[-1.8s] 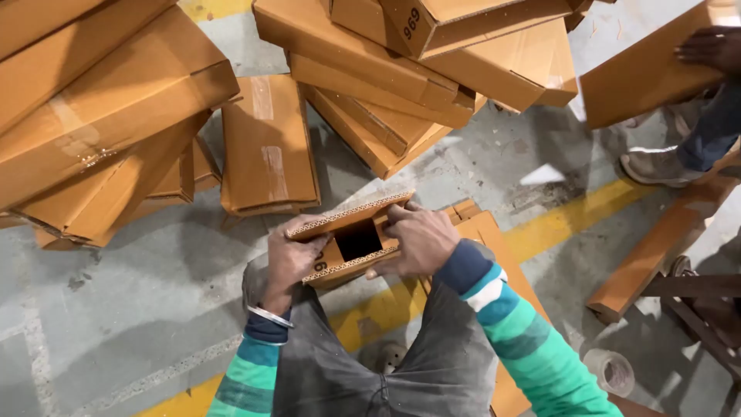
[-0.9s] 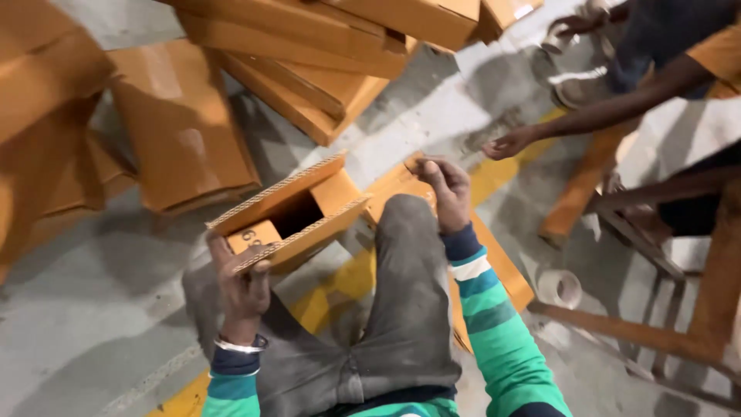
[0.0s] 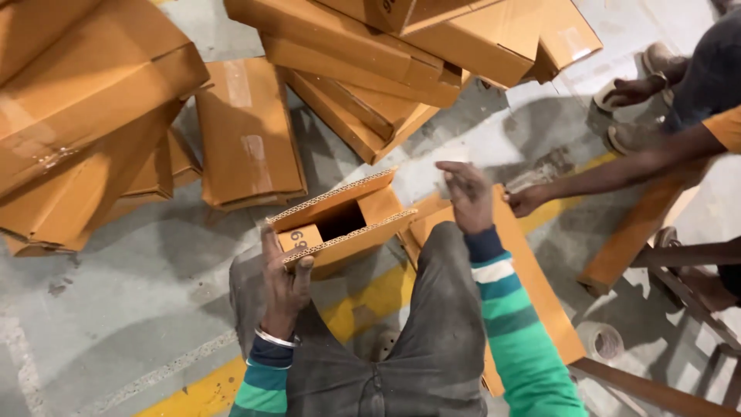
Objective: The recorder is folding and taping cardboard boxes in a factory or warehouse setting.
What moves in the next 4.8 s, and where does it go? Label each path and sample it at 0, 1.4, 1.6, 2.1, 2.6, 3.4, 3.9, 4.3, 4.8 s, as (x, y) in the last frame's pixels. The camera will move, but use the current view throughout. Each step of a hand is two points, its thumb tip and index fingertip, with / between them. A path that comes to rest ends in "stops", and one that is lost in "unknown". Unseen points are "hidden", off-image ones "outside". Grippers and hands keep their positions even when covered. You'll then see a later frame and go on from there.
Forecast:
small brown cardboard box: (338, 227) (340, 227) (344, 224) (353, 225) (347, 225) (342, 232) (340, 235) (325, 239) (328, 242)
whitish packing tape roll: hidden (409, 178) (411, 175) (408, 173) (420, 138) (405, 91) (383, 138) (339, 150) (333, 147)
left hand: (312, 258)/(315, 243) (300, 234)/(286, 214) (303, 219)/(247, 189) (324, 210)/(326, 200) (361, 253)/(344, 213) (365, 256)/(345, 203) (360, 258)/(342, 205) (355, 254)/(336, 203) (283, 142)/(300, 145)
right hand: (446, 177)/(441, 165) (375, 201)/(379, 192) (380, 199)/(381, 192) (379, 201)/(380, 191) (395, 165)/(397, 143) (402, 142)/(381, 129) (388, 170)/(380, 168) (344, 179)/(335, 174) (332, 182)/(362, 127)

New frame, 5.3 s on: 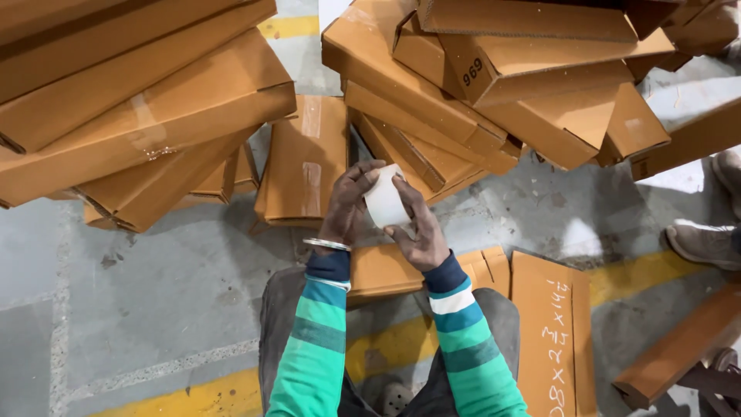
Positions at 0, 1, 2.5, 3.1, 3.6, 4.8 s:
small brown cardboard box: (380, 271) (380, 271) (381, 261) (388, 269) (400, 252) (381, 252)
whitish packing tape roll: (387, 196) (404, 305) (405, 305) (410, 303) (404, 287) hidden
left hand: (368, 170)/(381, 162) (369, 200)/(361, 205) (374, 232)/(362, 224) (400, 229)/(393, 236) (363, 281)/(364, 232) (407, 286)/(404, 269)
right hand: (389, 231)/(398, 180) (399, 319)/(412, 283) (404, 308)/(408, 296) (409, 305)/(412, 295) (404, 280)/(404, 279) (391, 293)/(391, 278)

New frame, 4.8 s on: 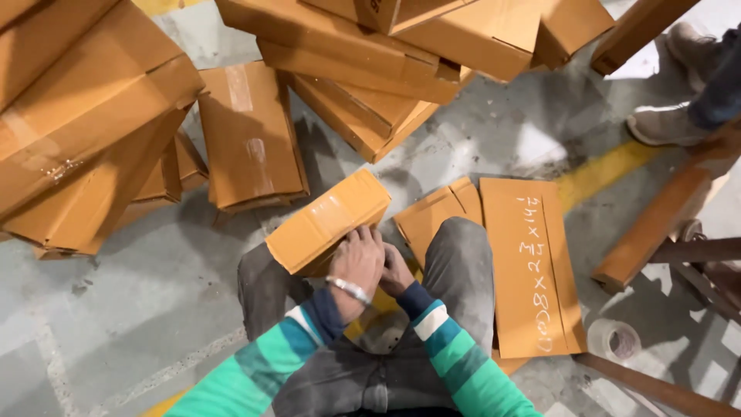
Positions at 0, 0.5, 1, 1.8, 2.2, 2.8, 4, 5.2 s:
small brown cardboard box: (330, 222) (328, 212) (337, 211) (327, 215) (326, 214) (331, 228) (344, 229) (345, 217)
whitish packing tape roll: hidden hidden hidden hidden (414, 239) (343, 166) (366, 254) (451, 208)
left hand: (374, 249)/(367, 233) (378, 231)/(374, 236) (385, 233)/(381, 235) (378, 231)/(374, 234) (374, 235)/(373, 238) (393, 237)/(393, 227) (358, 225)/(353, 215) (374, 235)/(347, 177)
right hand: (364, 259)/(363, 244) (362, 259)/(365, 237) (373, 253)/(378, 246) (366, 253)/(371, 236) (411, 251)/(404, 242) (318, 199)/(316, 189) (366, 251)/(372, 245) (446, 201)/(460, 189)

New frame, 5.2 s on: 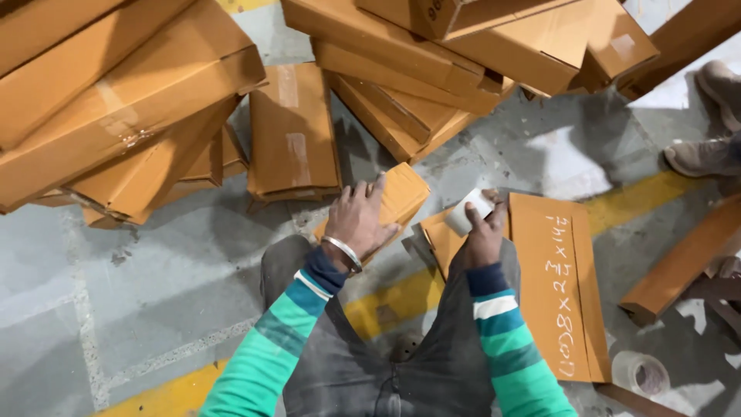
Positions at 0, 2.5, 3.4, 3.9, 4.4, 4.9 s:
small brown cardboard box: (376, 208) (314, 128) stops
whitish packing tape roll: (472, 211) (427, 204) (342, 276) (355, 281) (364, 285) (362, 285)
flattened cardboard box with white writing: (558, 287) (558, 287) (558, 287) (558, 287) (553, 281) (590, 261)
left hand: (400, 229)/(379, 173) (420, 228)/(423, 217) (393, 228)/(380, 196) (409, 241)/(403, 222) (424, 256)/(416, 239) (427, 262)/(418, 243)
right hand: (469, 205)/(483, 194) (446, 189)/(442, 169) (363, 276)/(368, 236) (544, 288)/(556, 280) (568, 360)/(565, 371) (593, 331)/(611, 333)

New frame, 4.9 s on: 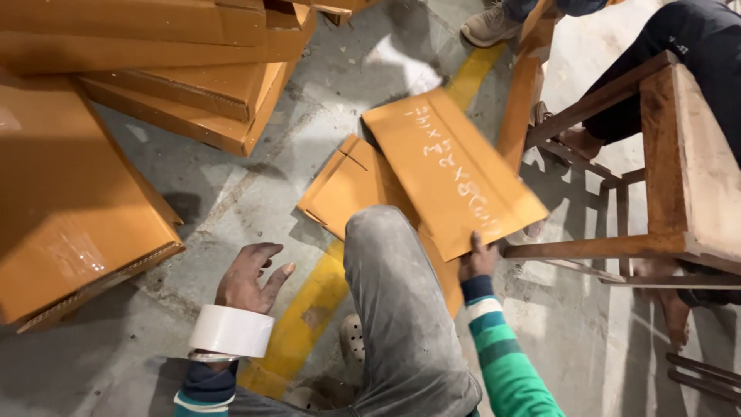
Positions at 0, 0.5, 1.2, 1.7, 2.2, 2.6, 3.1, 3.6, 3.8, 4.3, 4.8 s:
whitish packing tape roll: (232, 332) (221, 295) (97, 400) outside (103, 398) (126, 383) (114, 383) (123, 391) (121, 395) (84, 391) (59, 399)
flattened cardboard box with white writing: (452, 171) (431, 144) (267, 270) (203, 290) (204, 282) (213, 281) (211, 287) (214, 285) (212, 284) (186, 286) (170, 294)
left hand: (293, 266)/(279, 247) (259, 219)/(217, 198) (143, 286)/(158, 261) (98, 311)/(97, 292) (109, 297)/(106, 268) (128, 288)/(125, 263) (116, 288)/(112, 260) (121, 292)/(113, 265) (114, 294)/(103, 268) (99, 282)/(55, 251) (67, 261)/(37, 231)
right hand: (476, 232)/(489, 225) (543, 183)/(537, 176) (377, 186)/(375, 183) (261, 252)/(241, 214) (276, 251)/(256, 209) (299, 217)/(289, 193) (287, 234)/(282, 200) (289, 204)/(282, 183) (268, 213)/(263, 191) (218, 272)/(213, 247) (178, 305)/(159, 267)

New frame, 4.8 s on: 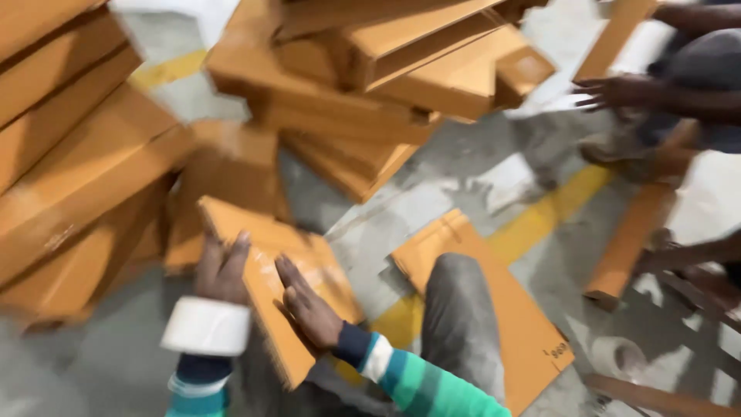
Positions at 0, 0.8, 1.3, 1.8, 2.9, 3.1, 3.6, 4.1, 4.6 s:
whitish packing tape roll: (207, 327) (215, 327) (214, 325) (211, 326) (210, 324) (203, 330) (223, 317) (207, 319) (217, 316)
flattened cardboard box with white writing: (284, 284) (292, 283) (290, 276) (286, 278) (282, 276) (279, 282) (281, 278) (284, 276) (295, 266)
left hand: (244, 238)/(233, 215) (243, 231)/(239, 217) (244, 228)/(237, 215) (240, 230)/(233, 215) (236, 232)/(232, 206) (230, 236)/(228, 216) (251, 225)/(245, 203) (242, 228)/(239, 210) (246, 221)/(245, 208)
right hand: (286, 293)/(280, 263) (283, 275)/(269, 246) (294, 280)/(290, 252) (302, 276)/(304, 254) (289, 313)/(294, 276) (308, 277)/(313, 260) (302, 286)/(308, 261) (284, 295)/(289, 256) (267, 316)/(273, 255)

